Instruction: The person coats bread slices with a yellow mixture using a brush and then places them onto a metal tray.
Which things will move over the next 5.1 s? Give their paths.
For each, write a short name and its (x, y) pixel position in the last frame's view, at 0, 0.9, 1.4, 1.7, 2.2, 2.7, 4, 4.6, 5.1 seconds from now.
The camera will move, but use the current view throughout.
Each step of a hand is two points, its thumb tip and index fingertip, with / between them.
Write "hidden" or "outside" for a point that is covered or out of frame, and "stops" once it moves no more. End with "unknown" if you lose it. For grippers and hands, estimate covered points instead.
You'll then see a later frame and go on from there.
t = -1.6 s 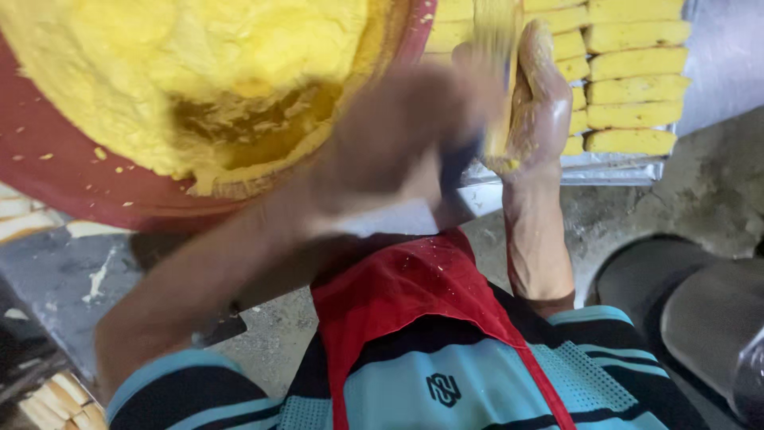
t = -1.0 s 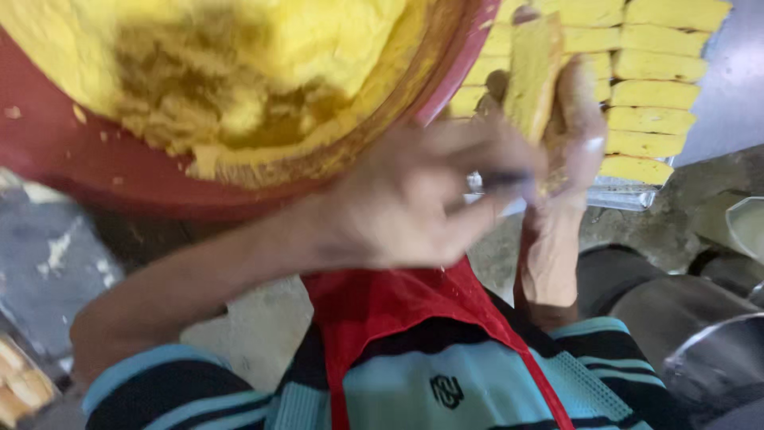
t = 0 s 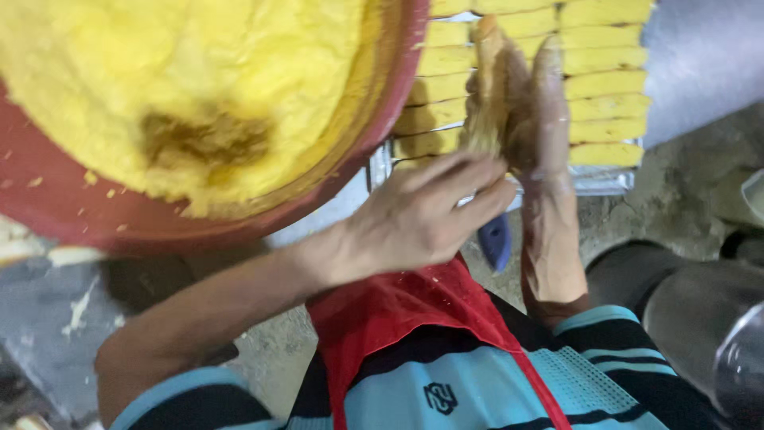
blue-handled brush: (491, 197) (316, 79) (390, 158) (289, 143) (227, 163) (247, 167) outside outside (7, 218)
long bread slice: (489, 84) (449, 175) (444, 166) (456, 161) (437, 159) stops
long bread slice: (79, 254) (79, 254) (79, 254) (79, 254) (79, 254) (79, 254) (79, 254) (121, 180) (354, 158)
left hand: (492, 170)/(520, 155) (312, 87)/(307, 97) (398, 150)/(391, 134) (301, 152)/(285, 140) (206, 184)/(186, 165) (236, 175)/(207, 160) outside outside outside
right hand: (561, 45)/(487, 37) (442, 187)/(430, 153) (438, 186)/(445, 158) (458, 187)/(472, 162) (513, 149)/(522, 141) (491, 157)/(516, 128) (393, 141)/(396, 125) (157, 177)/(122, 160) (453, 152)/(417, 91)

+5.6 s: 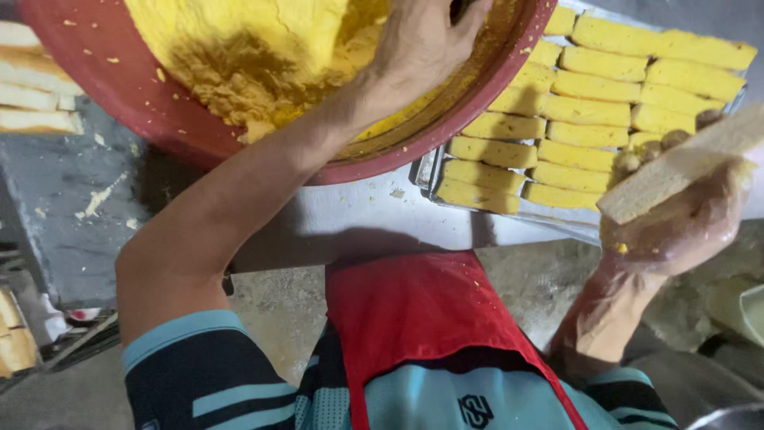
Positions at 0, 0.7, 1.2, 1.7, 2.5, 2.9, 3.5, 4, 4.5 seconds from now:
blue-handled brush: (364, 133) (629, 136) (590, 213) (616, 184) (661, 133) (606, 198) (587, 251) (503, 69) (503, 85)
long bread slice: (683, 165) (615, 152) (638, 111) (684, 180) (671, 156) (684, 168) (670, 166) (655, 194) (693, 195)
right hand: (729, 179)/(698, 140) (638, 99)/(599, 76) (636, 89)/(598, 62) (723, 161)/(688, 111) (677, 117)/(650, 89) (684, 120)/(633, 99) (656, 128)/(609, 107) (711, 174)/(654, 143) (717, 183)/(699, 133)

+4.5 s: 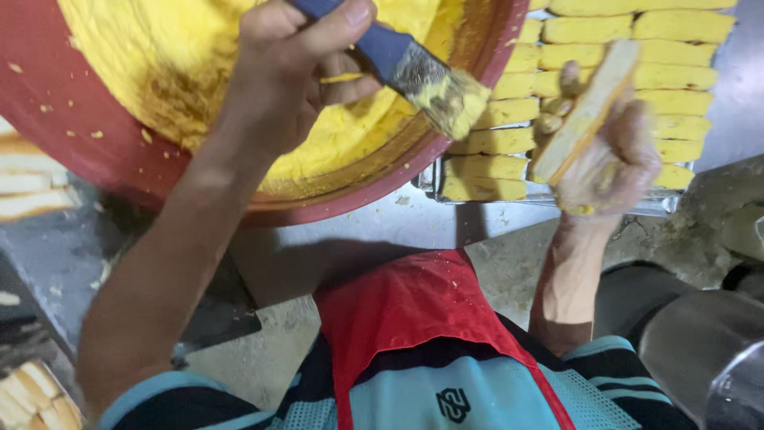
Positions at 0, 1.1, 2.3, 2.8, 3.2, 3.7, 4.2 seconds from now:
blue-handled brush: (388, 54) (517, 19) (545, 212) (490, 127) (452, 67) (408, 98) (373, 111)
long bread slice: (585, 113) (525, 105) (521, 100) (522, 143) (545, 185) (511, 175) (510, 174)
left hand: (361, 9)/(369, 17) (538, 62)/(557, 51) (572, 202)/(574, 169) unknown
right hand: (644, 100)/(614, 55) (579, 68)/(522, 60) (603, 56)/(553, 50) (593, 126)/(544, 96) (534, 199)/(530, 167) (503, 186)/(517, 175) (592, 170)/(618, 157)

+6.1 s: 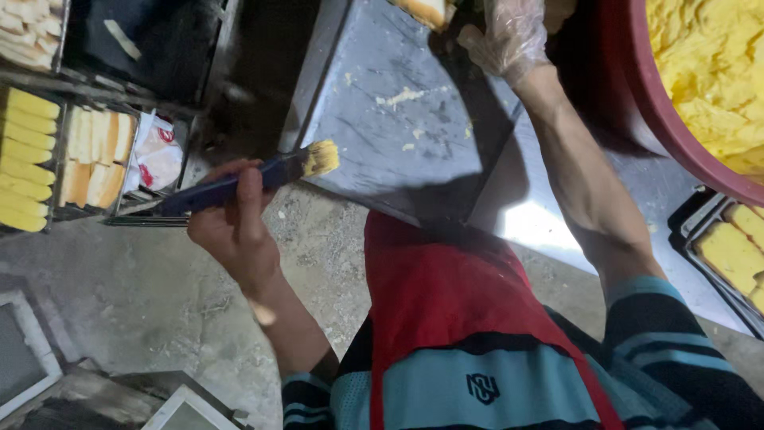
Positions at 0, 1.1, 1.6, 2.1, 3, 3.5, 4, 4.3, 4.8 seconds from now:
blue-handled brush: (248, 182) (266, 169) (269, 162) (263, 168) (411, 135) (718, 89) (637, 133) (653, 117) (602, 120)
long bread slice: hidden hidden hidden hidden outside outside (742, 344) (749, 336) (758, 298)
pale bread slice: hidden (384, 47) (331, 84) stops
bread slice with orange crust: hidden hidden (382, 25) (325, 59) stops
pale bread slice: hidden (430, 7) (430, 7) (388, 29) (332, 29) stops
left hand: (251, 173)/(246, 167) (270, 161)/(267, 152) (270, 155)/(270, 151) (266, 161)/(267, 155) (412, 122)/(404, 111) (712, 111)/(723, 96) (642, 139)/(654, 124) (658, 139)/(652, 121) (604, 137)/(590, 126)
right hand: (462, 20)/outside (392, 68)/(392, 30) (403, 80)/(428, 62) outside outside outside (755, 340)/(762, 342) outside outside

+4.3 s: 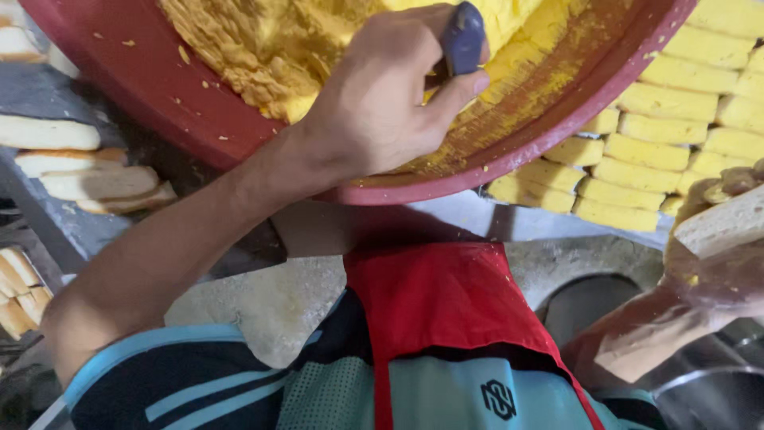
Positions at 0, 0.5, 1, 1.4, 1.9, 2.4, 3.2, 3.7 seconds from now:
blue-handled brush: (461, 48) (420, 60) (379, 94) (593, 147) (752, 188) (708, 253) (542, 107) (397, 108)
long bread slice: (726, 223) (716, 195) (683, 179) (617, 184) (627, 161) (605, 143) (631, 176) (673, 186)
left hand: (479, 78)/(462, 54) (430, 83)/(411, 72) (398, 105)/(388, 90) (613, 189)/(618, 151) (706, 276)/(747, 252) (751, 246)/outside (485, 104)/(493, 85) (419, 137)/(404, 125)
right hand: outside/(751, 185) outside/(749, 151) (748, 199)/(685, 141) (693, 179)/(638, 134) (694, 144)/(638, 111) (685, 127)/(646, 89) (695, 171)/(642, 154) (720, 190)/(685, 155)

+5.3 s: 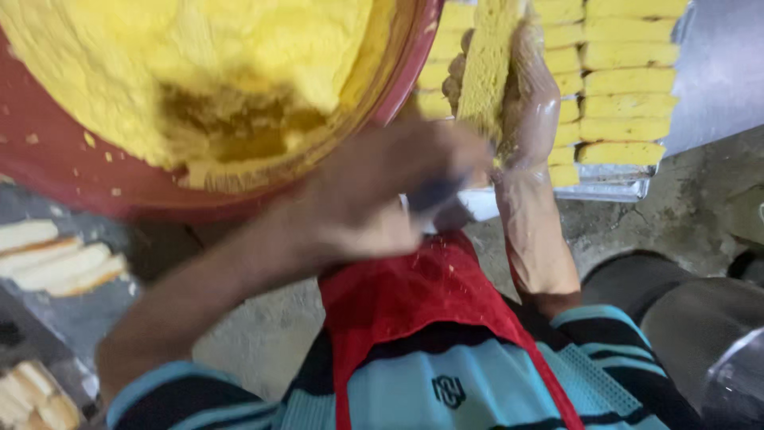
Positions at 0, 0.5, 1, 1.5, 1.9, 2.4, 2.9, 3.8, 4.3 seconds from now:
blue-handled brush: (454, 182) (392, 145) (344, 116) (304, 93) (283, 83) (439, 47) (486, 9) (443, 153) (507, 140)
long bread slice: (489, 66) (490, 83) (561, 85) (568, 91) (508, 91) (487, 82) (503, 84) (508, 73) (481, 48)
right hand: (544, 25)/(490, 25) (534, 39)/(480, 58) (621, 46)/(542, 51) (600, 81)/(573, 62) (581, 80)/(525, 51) (528, 51)/(476, 32) (548, 54)/(500, 38) (571, 25)/(517, 27) (559, 52)/(489, 45)

